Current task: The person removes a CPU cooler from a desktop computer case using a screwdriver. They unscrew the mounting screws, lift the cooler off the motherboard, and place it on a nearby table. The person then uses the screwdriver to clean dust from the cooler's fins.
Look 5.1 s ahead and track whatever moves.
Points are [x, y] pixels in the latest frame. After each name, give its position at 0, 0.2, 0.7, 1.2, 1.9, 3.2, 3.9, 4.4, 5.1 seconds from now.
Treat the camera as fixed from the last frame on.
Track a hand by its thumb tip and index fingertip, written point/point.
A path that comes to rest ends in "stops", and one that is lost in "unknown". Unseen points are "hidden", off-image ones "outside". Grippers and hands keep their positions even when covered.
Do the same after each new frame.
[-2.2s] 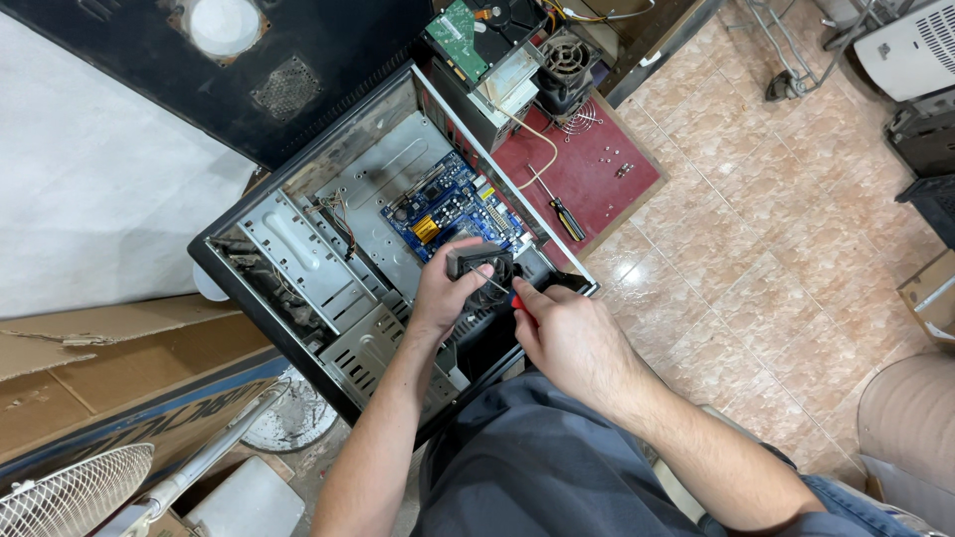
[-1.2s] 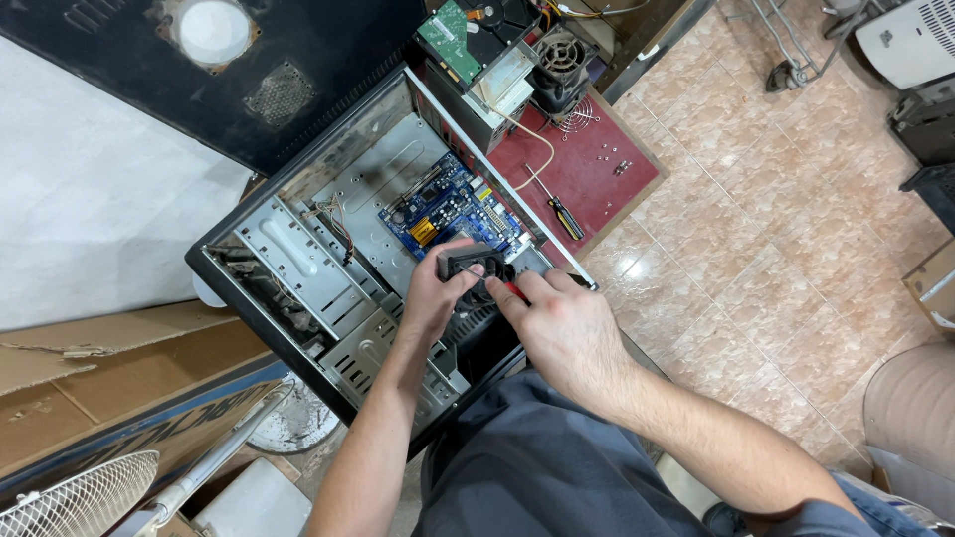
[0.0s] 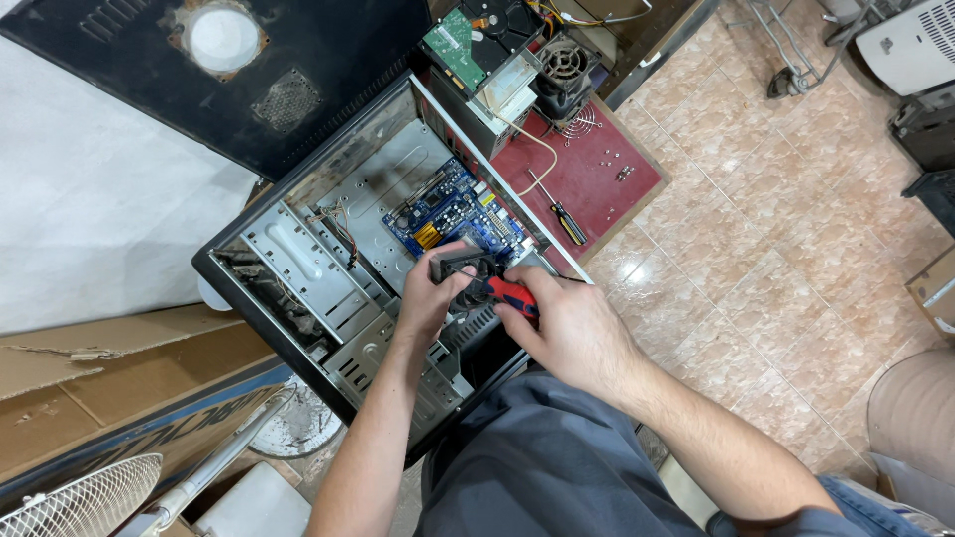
CPU cooler with black fan and metal fins: [467, 277] [467, 278] [465, 279] [466, 280] [466, 277] [463, 273] [469, 259] [474, 252] [469, 259]
red and blue handled screwdriver: [498, 288] [498, 289] [498, 291] [497, 292] [502, 286] [500, 285] [506, 266] [496, 248] [509, 247]
right hand: [503, 312]/[509, 277] [506, 310]/[498, 285] [510, 308]/[499, 285] [503, 316]/[506, 291] [512, 308]/[517, 283] [517, 300]/[498, 289] [516, 284]/[507, 259] [501, 264]/[492, 246] [516, 259]/[502, 233]

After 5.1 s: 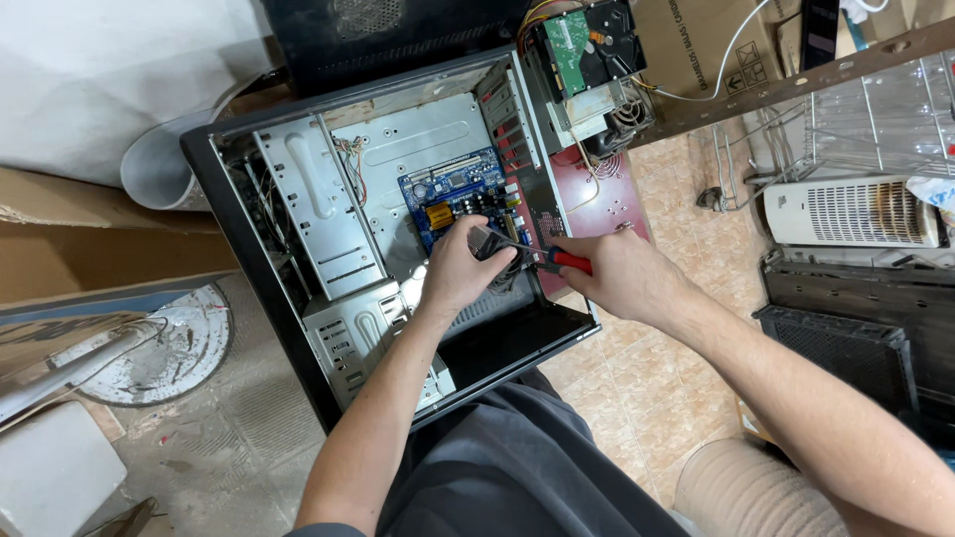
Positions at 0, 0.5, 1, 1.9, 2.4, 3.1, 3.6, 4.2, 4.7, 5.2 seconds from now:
CPU cooler with black fan and metal fins: [494, 252] [491, 257] [493, 250] [646, 255] [592, 246] stops
red and blue handled screwdriver: [551, 255] [531, 256] [562, 243] [684, 206] [668, 219] [638, 219] [631, 219] [625, 216] [621, 219] [632, 216]
left hand: [514, 251]/[483, 222] [510, 237]/[473, 231] [507, 223]/[472, 219] [668, 236]/[618, 220] [606, 230]/[578, 220] [622, 253]/[583, 220] stops
right hand: [558, 270]/[545, 240] [541, 275]/[532, 254] [570, 266]/[569, 240] [695, 223]/[687, 223] [681, 232]/[675, 229] [648, 225]/[639, 217] [640, 227]/[639, 225] [632, 223]/[643, 222] [653, 224]/[656, 225] [643, 224]/[653, 226]

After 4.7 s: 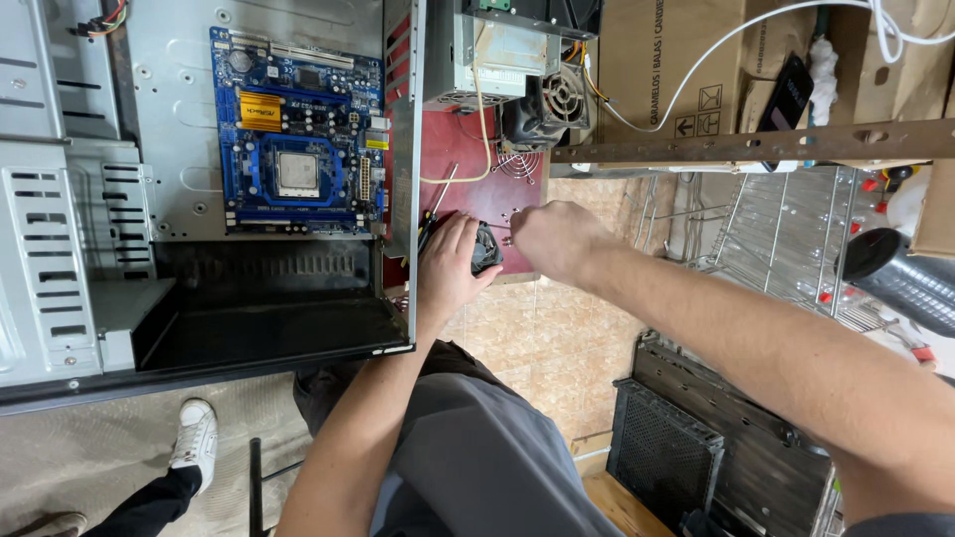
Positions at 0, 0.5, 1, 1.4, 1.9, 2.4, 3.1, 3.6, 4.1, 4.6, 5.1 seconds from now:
CPU cooler with black fan and metal fins: [476, 249] [478, 247] [477, 247] [477, 246] [478, 247] [479, 244] [480, 246] [479, 246] [478, 249] [510, 253] [534, 263]
red and blue handled screwdriver: [513, 228] [526, 230] [521, 229] [517, 227] [511, 226] [516, 224] [517, 225] [511, 229] [543, 249] [559, 244] [565, 225]
left hand: [503, 268]/[477, 220] [504, 266]/[477, 219] [503, 264]/[477, 219] [505, 263]/[476, 219] [504, 264]/[477, 219] [508, 260]/[479, 215] [507, 263]/[478, 219] [505, 263]/[479, 217] [499, 266]/[478, 219] [533, 263]/[518, 220] [563, 265]/[555, 223]
right hand: [545, 248]/[548, 252] [534, 244]/[544, 252] [522, 241]/[530, 260] [537, 245]/[544, 252] [541, 249]/[544, 253] [553, 237]/[541, 231] [539, 241]/[544, 246] [534, 254]/[539, 260] [544, 266]/[547, 241] [556, 253]/[550, 249] [557, 240]/[560, 227]

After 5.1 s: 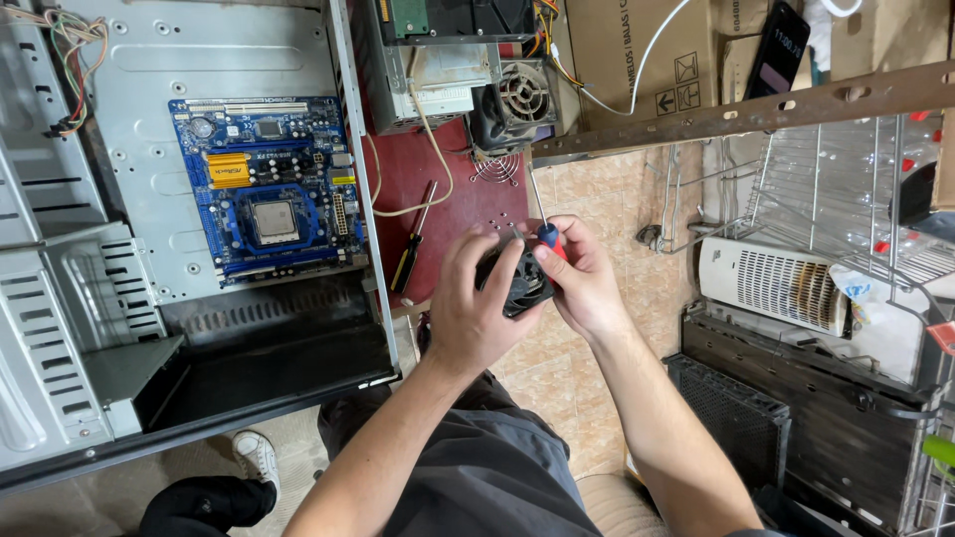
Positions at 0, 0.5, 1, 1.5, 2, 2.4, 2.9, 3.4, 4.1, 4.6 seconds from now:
CPU cooler with black fan and metal fins: [515, 277] [492, 267] [486, 265] [505, 285] [518, 282] [518, 282] [512, 289] [511, 288] [524, 293] [509, 296]
red and blue handled screwdriver: [546, 231] [537, 231] [571, 262] [592, 294] [600, 303] [605, 302] [593, 309] [593, 312] [609, 328] [593, 326]
left hand: [543, 276]/[523, 239] [522, 280]/[499, 223] [511, 267]/[495, 207] [532, 296]/[522, 234] [543, 302]/[535, 237] [541, 305]/[533, 239] [540, 312]/[531, 252] [540, 312]/[530, 251] [553, 322]/[542, 259] [536, 321]/[528, 261]
right hand: [538, 248]/[543, 233] [526, 246]/[531, 232] [563, 278]/[561, 246] [592, 304]/[590, 284] [602, 313]/[600, 292] [609, 310]/[605, 294] [599, 319]/[595, 298] [598, 323]/[594, 299] [622, 340]/[616, 316] [601, 338]/[597, 312]

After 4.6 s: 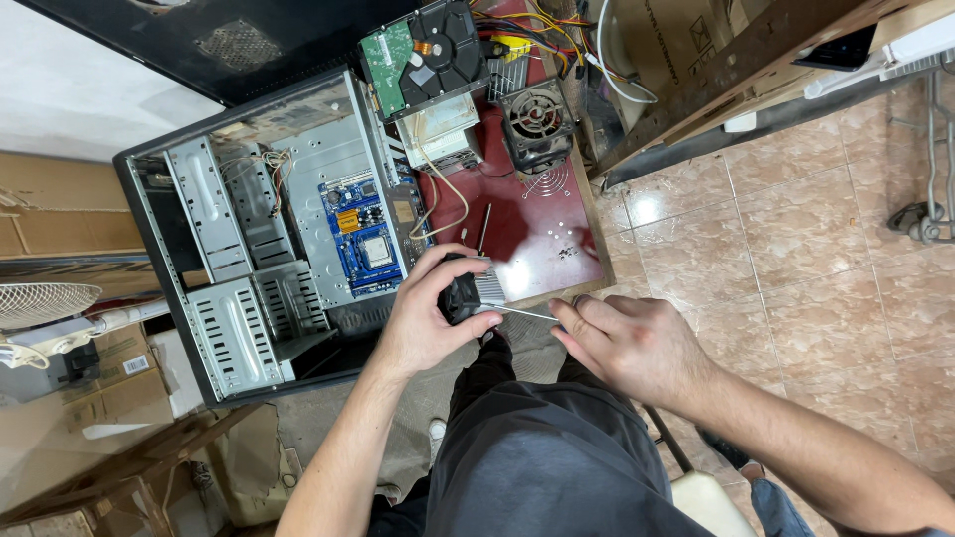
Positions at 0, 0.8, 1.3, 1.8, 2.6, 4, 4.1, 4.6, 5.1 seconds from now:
CPU cooler with black fan and metal fins: [469, 294] [481, 307] [475, 300] [492, 283] [519, 262] stops
red and blue handled screwdriver: [554, 319] [571, 323] [560, 330] [581, 316] [578, 275] [567, 254] [565, 251] [571, 252] [566, 259]
left hand: [500, 315]/[486, 264] [508, 344]/[495, 274] [506, 332]/[490, 271] [514, 301]/[498, 243] [544, 267]/[511, 231] [535, 265]/[517, 238] stops
right hand: [564, 331]/[557, 306] [563, 333]/[556, 306] [554, 340]/[548, 316] [574, 327]/[571, 301] [585, 290]/[581, 268] [570, 264]/[583, 273] [570, 256]/[582, 265] [596, 262]/[587, 256] [568, 275]/[582, 273]

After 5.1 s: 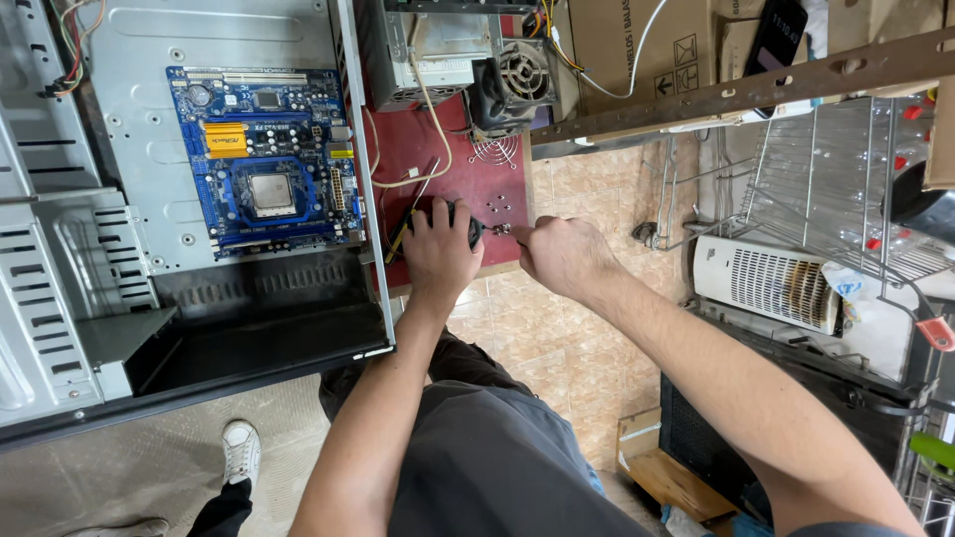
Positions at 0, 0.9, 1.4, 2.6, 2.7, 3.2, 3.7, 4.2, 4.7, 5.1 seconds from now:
red and blue handled screwdriver: [518, 234] [517, 228] [512, 232] [513, 230] [511, 231] [521, 232] [514, 228] [502, 227] [544, 253] [514, 232]
left hand: [468, 235]/[460, 205] [472, 237]/[462, 205] [470, 237]/[461, 205] [476, 235]/[465, 203] [477, 233]/[464, 201] [474, 234]/[464, 204] [472, 236]/[463, 205] [475, 236]/[466, 203] [469, 235]/[457, 205] [482, 253]/[451, 193]
right hand: [522, 252]/[529, 251] [525, 246]/[518, 217] [517, 247]/[522, 247] [538, 247]/[522, 234] [544, 246]/[522, 236] [527, 258]/[533, 258] [529, 248]/[537, 254] [536, 244]/[535, 243] [544, 270]/[545, 247] [513, 244]/[514, 228]

